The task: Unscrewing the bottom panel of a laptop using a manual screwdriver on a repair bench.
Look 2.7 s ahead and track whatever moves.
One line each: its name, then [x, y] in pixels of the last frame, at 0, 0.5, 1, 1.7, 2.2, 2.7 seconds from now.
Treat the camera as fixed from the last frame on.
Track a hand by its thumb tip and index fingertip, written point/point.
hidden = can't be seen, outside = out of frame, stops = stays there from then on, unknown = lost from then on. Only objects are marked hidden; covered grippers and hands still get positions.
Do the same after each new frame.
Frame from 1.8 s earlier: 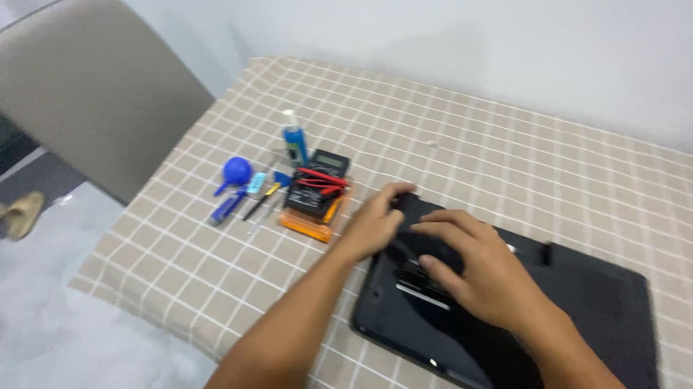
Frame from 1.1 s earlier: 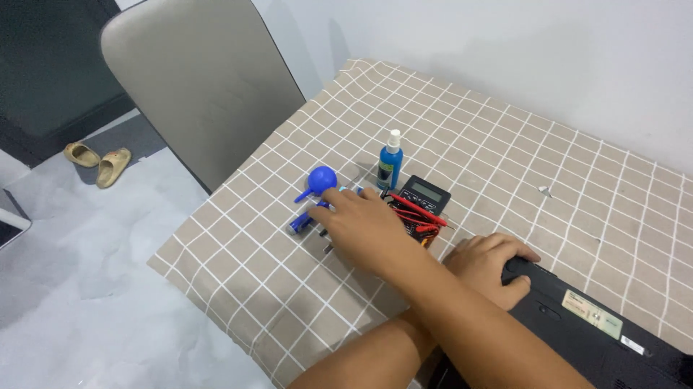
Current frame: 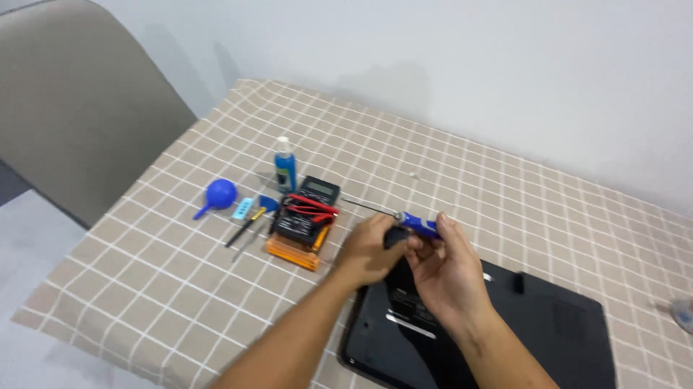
blue-handled screwdriver: [402, 218] [632, 364] outside outside stops
left hand: [406, 247]/[402, 230] [398, 247]/[404, 230] [397, 248]/[406, 234] [391, 246]/[403, 232] [383, 247]/[394, 234] [386, 242]/[392, 230]
right hand: [445, 219]/[437, 230] outside outside outside outside outside

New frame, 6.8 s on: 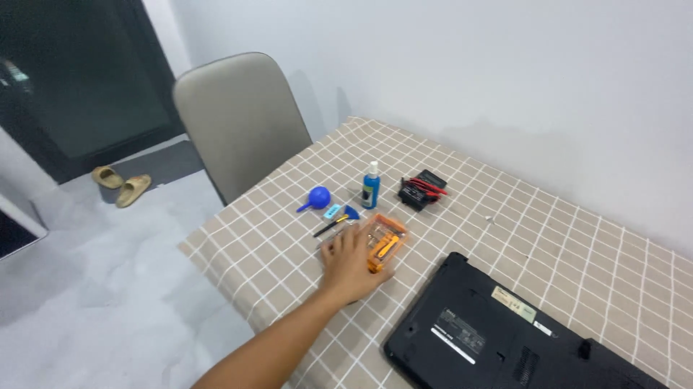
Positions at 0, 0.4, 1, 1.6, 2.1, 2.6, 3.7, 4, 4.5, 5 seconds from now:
blue-handled screwdriver: hidden outside outside outside [597, 347] [574, 339] [540, 319] [541, 317] [545, 314] [554, 317]
orange screwdriver bit case with clear lid: [379, 242] [377, 261] [373, 275] [368, 257] stops
left hand: [393, 272]/[370, 227] [380, 290]/[365, 239] [379, 298]/[358, 260] [503, 302]/[518, 283] [502, 322]/[509, 302] [485, 282]/[505, 251] [463, 270]/[460, 244] [435, 282]/[458, 251] [434, 288]/[449, 248] [437, 278]/[448, 253]

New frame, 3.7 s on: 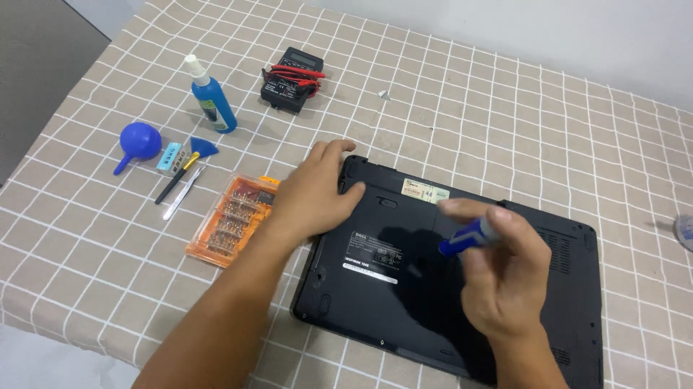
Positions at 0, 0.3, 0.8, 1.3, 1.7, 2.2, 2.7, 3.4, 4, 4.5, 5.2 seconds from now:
blue-handled screwdriver: [459, 241] [459, 235] [464, 231] [474, 230] [472, 235] [475, 233] [488, 221] [489, 229] [491, 232] [471, 236] [479, 228]
left hand: [362, 185]/[352, 149] [331, 216]/[351, 160] [330, 227]/[340, 160] [332, 210]/[340, 166] [332, 220]/[347, 167] [344, 214]/[339, 167] [345, 226]/[343, 168] [343, 228]/[339, 167] [341, 225]/[340, 168] stops
right hand: [473, 241]/[497, 213] [482, 235]/[503, 203] [446, 244]/[510, 203] [482, 238]/[543, 200] [487, 238]/[526, 201] [449, 240]/[518, 200] [468, 230]/[538, 191] [490, 241]/[528, 191] [479, 243]/[533, 194] [444, 247]/[502, 202] [454, 244]/[516, 192]

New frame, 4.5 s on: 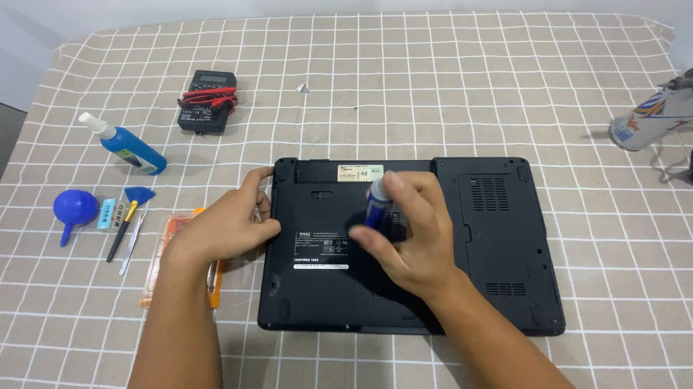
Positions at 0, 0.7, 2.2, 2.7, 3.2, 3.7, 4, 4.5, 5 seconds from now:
blue-handled screwdriver: [376, 209] [384, 199] [382, 198] [384, 199] [393, 201] [386, 203] [391, 201] [452, 182] [401, 195]
tiny black screw: hidden hidden hidden hidden hidden hidden hidden [374, 232] [365, 243]
left hand: [278, 226]/[268, 175] [280, 226]/[269, 175] [281, 231]/[266, 176] [280, 215]/[269, 152] [357, 242]/[360, 235] [358, 245]/[362, 233] [358, 245]/[362, 234] [365, 242]/[365, 237] [350, 225]/[355, 218]
right hand: [360, 225]/[389, 170] [368, 219]/[405, 156] [383, 214]/[411, 158] [377, 211]/[414, 156] [397, 207]/[429, 157] [392, 218]/[422, 158] [401, 203]/[436, 148] [486, 164]/[540, 128] [432, 179]/[461, 138]

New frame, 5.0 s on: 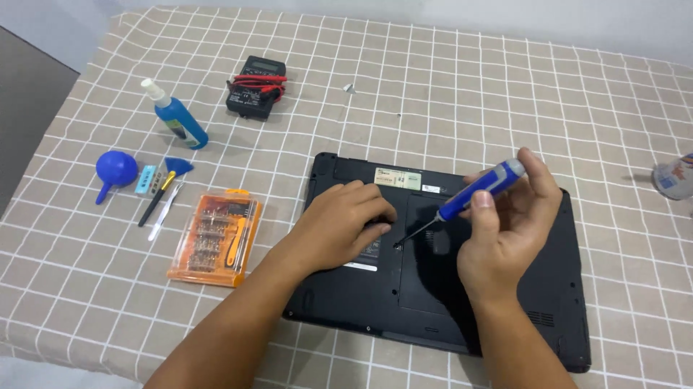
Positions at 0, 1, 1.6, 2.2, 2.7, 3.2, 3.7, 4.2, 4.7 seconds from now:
blue-handled screwdriver: [457, 203] [465, 197] [476, 173] [448, 161] [627, 237] [621, 270] [642, 335] hidden hidden
tiny black screw: [397, 247] [387, 238] hidden hidden hidden hidden hidden hidden hidden
left hand: [386, 228]/[391, 221] [396, 251]/[396, 232] [368, 201]/[352, 213] [296, 167]/[295, 169] [298, 171]/[298, 175] [225, 166]/[242, 165] [153, 269]/[163, 261] [163, 269]/[177, 268] [154, 276]/[171, 277]
right hand: [486, 192]/[523, 156] [498, 188]/[543, 157] [533, 178]/[560, 186] [452, 189]/[476, 197] [624, 256]/[638, 260] [607, 281]/[621, 280] [461, 326]/[477, 280] [213, 293]/[215, 216] [216, 304]/[172, 234]

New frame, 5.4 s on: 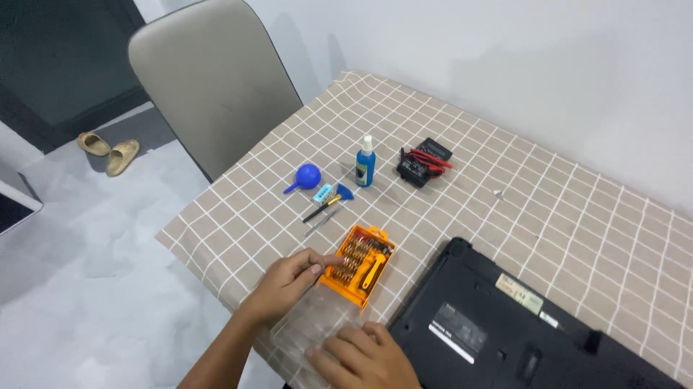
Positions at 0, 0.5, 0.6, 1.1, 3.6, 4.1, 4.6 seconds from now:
orange screwdriver bit case with clear lid: [357, 265] [382, 250] stops
left hand: [321, 265]/[328, 272] [330, 283]/[331, 281] [325, 292]/[322, 288] [322, 300]/[331, 296] [327, 322]/[337, 282] [317, 306]/[329, 271] [318, 347]/[342, 271]
right hand: [314, 370]/[309, 353] [332, 360]/[326, 346] stops

